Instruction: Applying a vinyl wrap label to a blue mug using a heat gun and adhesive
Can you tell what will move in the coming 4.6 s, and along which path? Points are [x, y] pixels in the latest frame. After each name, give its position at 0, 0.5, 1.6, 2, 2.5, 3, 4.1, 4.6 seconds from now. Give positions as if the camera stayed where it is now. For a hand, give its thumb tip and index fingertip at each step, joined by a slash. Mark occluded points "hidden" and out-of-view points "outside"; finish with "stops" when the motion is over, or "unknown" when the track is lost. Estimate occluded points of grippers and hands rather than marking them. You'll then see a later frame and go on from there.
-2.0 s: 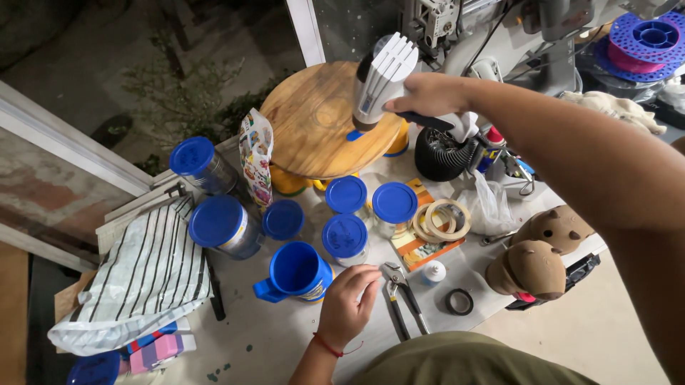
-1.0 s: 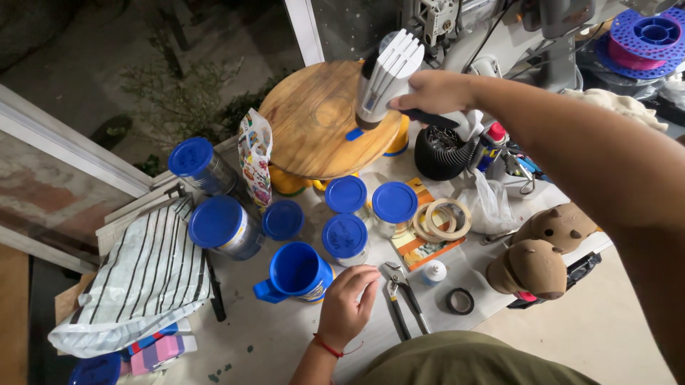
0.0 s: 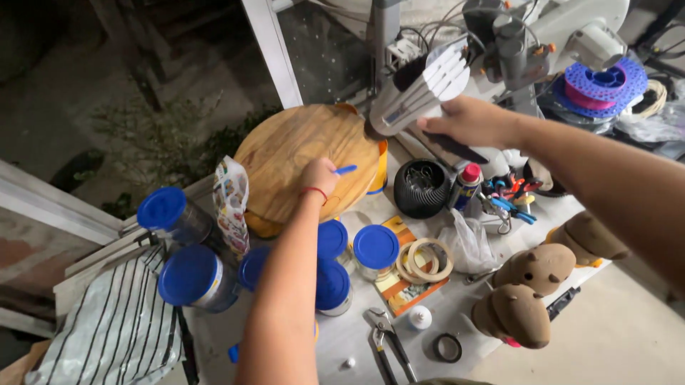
white and black heat gun: [421, 91] [379, 133] [371, 137] [362, 140] [368, 122] [332, 139] [335, 157] [335, 157]
blue label with yellow CHELO lettering: [345, 170] [343, 189] [343, 189] [343, 189] [355, 180] hidden [362, 217] [392, 275]
left hand: [340, 176]/[336, 170] [353, 257]/[349, 251] [326, 308]/[325, 302] [334, 299]/[333, 293] [369, 200]/[355, 176] [343, 194]/[340, 184] [358, 219]/[354, 206] [374, 251]/[390, 229]
right hand: [402, 127]/[416, 135] [392, 154]/[409, 162] [377, 156]/[402, 161] [371, 161]/[391, 155] [366, 143]/[375, 132] [355, 153]/[352, 132] [382, 213]/[376, 201] [397, 256]/[393, 241]

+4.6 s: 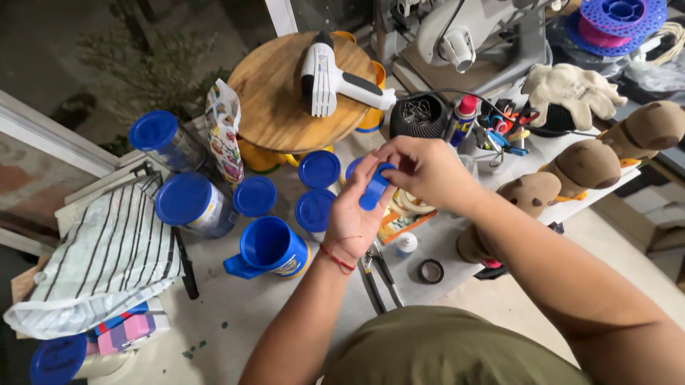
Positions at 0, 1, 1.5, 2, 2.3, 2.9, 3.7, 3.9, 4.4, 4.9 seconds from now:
blue label with yellow CHELO lettering: [377, 186] [366, 208] [387, 201] [390, 200] [388, 200] [391, 202] [388, 195] [388, 196] [363, 201] [356, 205]
white glue bottle with blue label: [405, 245] [434, 196] [440, 182] [430, 189] [434, 182] [440, 175] [458, 165] [458, 163] [417, 224] [418, 250]
left hand: [361, 168]/[379, 149] [364, 212]/[366, 178] [380, 204]/[387, 166] [385, 200]/[389, 165] [383, 198]/[388, 165] [385, 199]/[390, 167] [380, 189]/[386, 164] [379, 188]/[385, 165] [354, 191]/[362, 173] [326, 192]/[349, 175]
right hand: [385, 176]/[381, 160] [433, 211]/[437, 175] [432, 189]/[444, 162] [418, 202]/[434, 172] [420, 196]/[439, 165] [422, 189]/[446, 155] [451, 170]/[464, 148] [472, 160]/[458, 142] [410, 243]/[414, 215] [411, 260]/[426, 219]

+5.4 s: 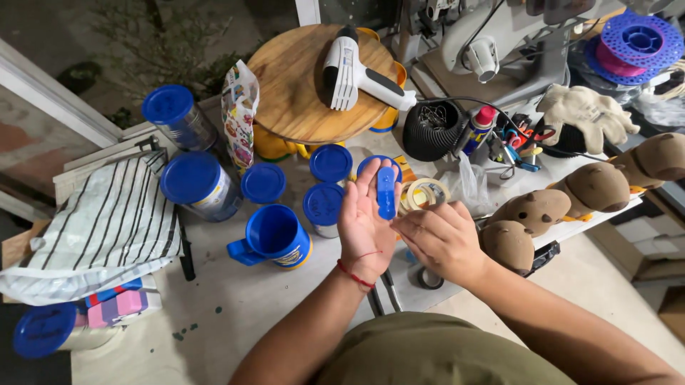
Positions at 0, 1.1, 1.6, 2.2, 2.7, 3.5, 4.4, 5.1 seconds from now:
blue label with yellow CHELO lettering: [386, 194] [401, 174] [434, 147] [433, 150] [436, 155] [435, 178] [424, 201] [421, 200]
blue mug with yellow stripe: [278, 235] [285, 189] [425, 160] [426, 154] [429, 159] [436, 182] [425, 195] [423, 199]
left hand: [348, 181]/[376, 159] [274, 200]/[273, 214] [411, 189]/[411, 180] [422, 186]/[420, 174] [421, 179]/[422, 178] [421, 195]/[418, 181] [427, 199]/[410, 191] [417, 197]/[410, 196]
right hand: [399, 233]/[397, 228] [436, 165]/[443, 159] [465, 145]/[471, 142] [464, 141]/[467, 137] [465, 146]/[470, 141] [471, 154]/[475, 128] [438, 208]/[464, 158] [431, 198]/[462, 161]

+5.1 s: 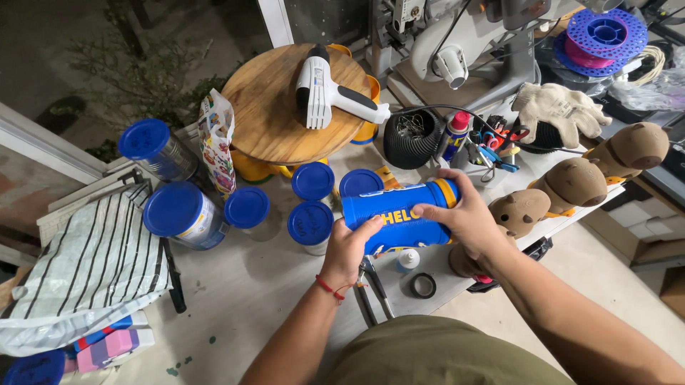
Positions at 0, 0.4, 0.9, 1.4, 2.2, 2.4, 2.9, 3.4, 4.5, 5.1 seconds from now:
blue label with yellow CHELO lettering: [396, 217] hidden hidden hidden hidden [377, 203] [377, 197] [378, 199] [366, 191] [382, 187]
blue mug with yellow stripe: [399, 215] [401, 208] [402, 211] [402, 208] [399, 204] [395, 196] [387, 197] [386, 196] [386, 189] [375, 191]
left hand: [390, 215]/[385, 214] [389, 212]/[385, 212] [387, 213]/[385, 217] [386, 208]/[383, 206] [376, 202]/[374, 200] [373, 197]/[370, 196] [365, 193]/[363, 193] [365, 196]/[362, 190] [359, 186]/[359, 186] [376, 183]/[369, 173]
right hand: [405, 215]/[434, 173] [377, 259]/[388, 201] [371, 259]/[383, 204] [367, 264]/[382, 197] [363, 266]/[375, 194] [361, 262]/[378, 187] [366, 254]/[384, 181] [368, 250]/[382, 182] [357, 254]/[369, 180] [375, 252]/[402, 146]

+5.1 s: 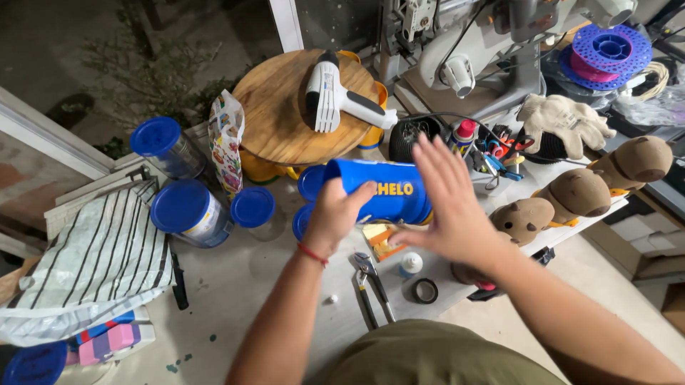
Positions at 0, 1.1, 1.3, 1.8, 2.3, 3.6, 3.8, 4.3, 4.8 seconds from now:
blue label with yellow CHELO lettering: [391, 189] [437, 198] [441, 204] [460, 193] hidden hidden hidden hidden [430, 172]
blue mug with yellow stripe: [383, 192] [415, 196] [418, 196] [426, 193] [431, 194] [383, 161] [383, 162] [385, 163] [404, 177]
left hand: [385, 185]/[378, 175] [409, 167]/[381, 130] [417, 174]/[383, 129] [423, 190]/[386, 140] [375, 146]/[385, 163] [318, 110]/[338, 142] [319, 111]/[337, 142] [322, 110]/[341, 143] [383, 128]/[360, 123]
right hand: [383, 252]/[413, 148] [465, 139]/[406, 156] [468, 132]/[409, 153] [472, 131]/[410, 147] [465, 130]/[402, 139] [394, 200]/[391, 164] [391, 200]/[390, 163] [406, 187]/[390, 159] [445, 134]/[391, 157]

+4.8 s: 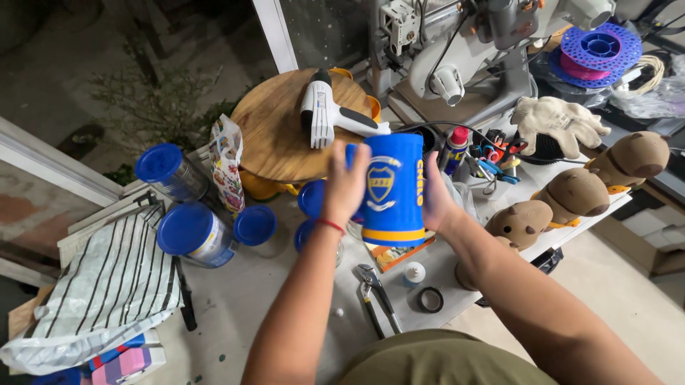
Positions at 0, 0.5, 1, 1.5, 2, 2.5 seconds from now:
blue label with yellow CHELO lettering: [420, 183] [358, 183] [357, 177] [356, 171] [355, 166] [467, 162]
blue mug with yellow stripe: [394, 189] [374, 185] [379, 207] [380, 170] [390, 171] [438, 189]
left hand: [369, 143]/[349, 139] [347, 136]/[369, 153] [331, 144]/[367, 146] [332, 150]/[368, 148] [305, 136]/[322, 135] [388, 141]/[396, 137]
right hand: [430, 146]/[381, 170] [433, 121]/[374, 140] [397, 160]/[399, 132] [425, 119]/[418, 137] [431, 107]/[419, 139] [420, 186]/[410, 195]

